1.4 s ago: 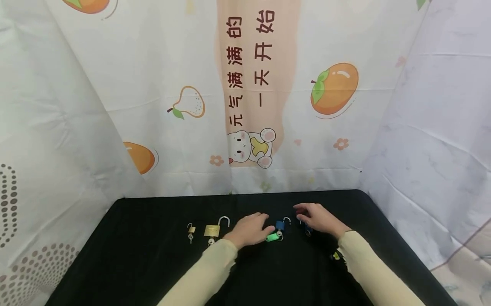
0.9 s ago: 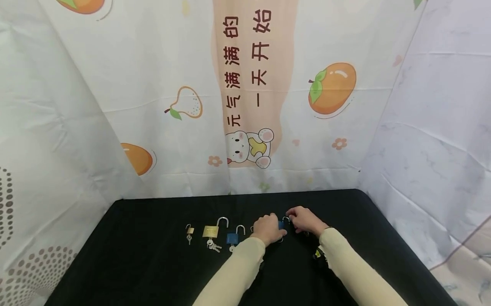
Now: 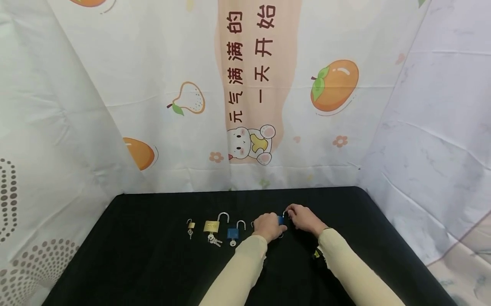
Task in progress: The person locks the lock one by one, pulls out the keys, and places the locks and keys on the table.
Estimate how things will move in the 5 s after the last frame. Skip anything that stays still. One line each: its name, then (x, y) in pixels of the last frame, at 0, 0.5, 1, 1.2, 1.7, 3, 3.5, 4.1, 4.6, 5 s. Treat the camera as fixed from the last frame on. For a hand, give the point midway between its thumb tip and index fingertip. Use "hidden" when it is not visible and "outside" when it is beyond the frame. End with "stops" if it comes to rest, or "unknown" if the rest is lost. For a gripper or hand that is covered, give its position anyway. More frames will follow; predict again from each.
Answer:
medium blue padlock: (282, 220) (280, 221) (275, 213) (266, 218) (255, 215) (263, 225) (255, 218) (257, 215) (258, 212) (267, 199)
key with green tag: hidden hidden (274, 232) hidden hidden (261, 248) (252, 236) (258, 238) (256, 234) (256, 240)
left hand: (286, 230) (285, 228) (281, 222) (272, 225) (261, 221) (267, 236) (260, 229) (264, 224) (264, 228) (264, 233)
right hand: (293, 214) (292, 212) (286, 209) (280, 217) (268, 220) (272, 223) (267, 216) (264, 217) (263, 213) (274, 201)

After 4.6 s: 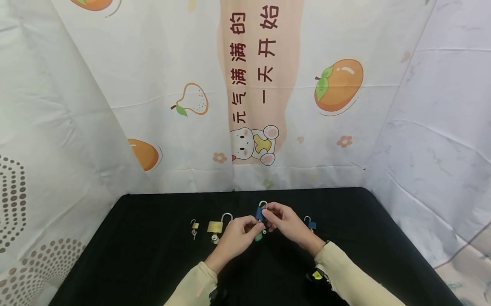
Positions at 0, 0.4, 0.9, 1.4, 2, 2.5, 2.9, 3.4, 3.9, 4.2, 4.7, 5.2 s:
medium blue padlock: (261, 212) (271, 200) (275, 203) (268, 214) (264, 218) (263, 225) (261, 227) (257, 230) (255, 234) (255, 234) (254, 235) (255, 239)
key with green tag: (259, 235) (259, 241) (261, 261) (257, 272) stops
left hand: (267, 229) (267, 234) (270, 252) (268, 263) (266, 261) (264, 254) (263, 230) (261, 234) (259, 240) (259, 241) (258, 241) (256, 227)
right hand: (267, 214) (277, 201) (281, 203) (274, 214) (271, 219) (268, 224) (266, 226) (265, 227) (265, 232) (265, 232) (266, 232) (269, 227)

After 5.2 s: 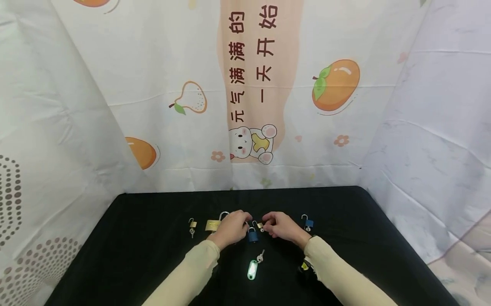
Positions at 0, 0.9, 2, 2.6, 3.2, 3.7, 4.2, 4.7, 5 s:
small brass padlock: (259, 225) (259, 226) (265, 213) (267, 212) (272, 212) (273, 212) (274, 214) (274, 211) (273, 210)
small silver key: (262, 229) hidden hidden (272, 216) hidden hidden hidden hidden hidden
left hand: (254, 226) (258, 226) (266, 216) (266, 213) (272, 214) stops
right hand: (267, 226) (265, 232) (269, 220) (275, 218) (280, 215) (281, 216) (280, 218) (281, 216) (278, 218)

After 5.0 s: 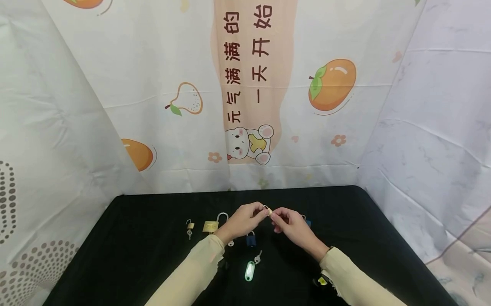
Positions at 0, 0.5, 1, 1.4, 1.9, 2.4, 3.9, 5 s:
small brass padlock: (269, 211) (266, 206) (265, 210) (266, 214) (267, 218) (268, 218) (274, 229) (273, 234)
small silver key: hidden (268, 221) (268, 232) (273, 249) (275, 253) stops
left hand: (272, 215) (270, 211) (269, 214) (269, 217) (270, 220) (272, 222) (277, 231) (271, 233)
right hand: (275, 219) (272, 227) (274, 238) (282, 256) (282, 254) (280, 222) (282, 233) (281, 234)

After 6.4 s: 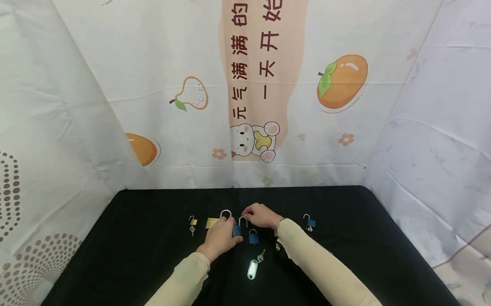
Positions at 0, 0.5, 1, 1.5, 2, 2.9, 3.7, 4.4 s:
large blue padlock: (237, 229) (236, 230) (236, 226) (248, 227) (250, 221) (251, 218) (259, 217) (261, 217)
left hand: (243, 233) (241, 234) (243, 230) (256, 231) (258, 224) (259, 221) (261, 218) (263, 220)
right hand: (247, 218) (246, 218) (246, 212) (256, 216) (263, 214) (265, 214) (267, 213) (268, 216)

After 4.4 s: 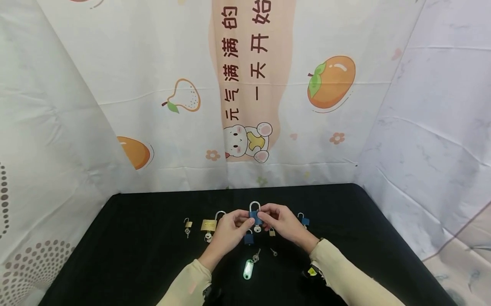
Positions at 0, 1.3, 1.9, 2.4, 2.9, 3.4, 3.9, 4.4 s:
large blue padlock: (255, 217) (264, 189) (264, 194) (262, 197) (262, 203) (260, 207) (260, 210) (260, 212)
round-headed silver key: (257, 229) (262, 216) (262, 224) (262, 225) (260, 229) stops
left hand: (257, 219) (266, 226) (263, 233) (263, 235) (264, 210) (265, 217) stops
right hand: (262, 216) (272, 187) (271, 193) (270, 196) (269, 202) (270, 210) stops

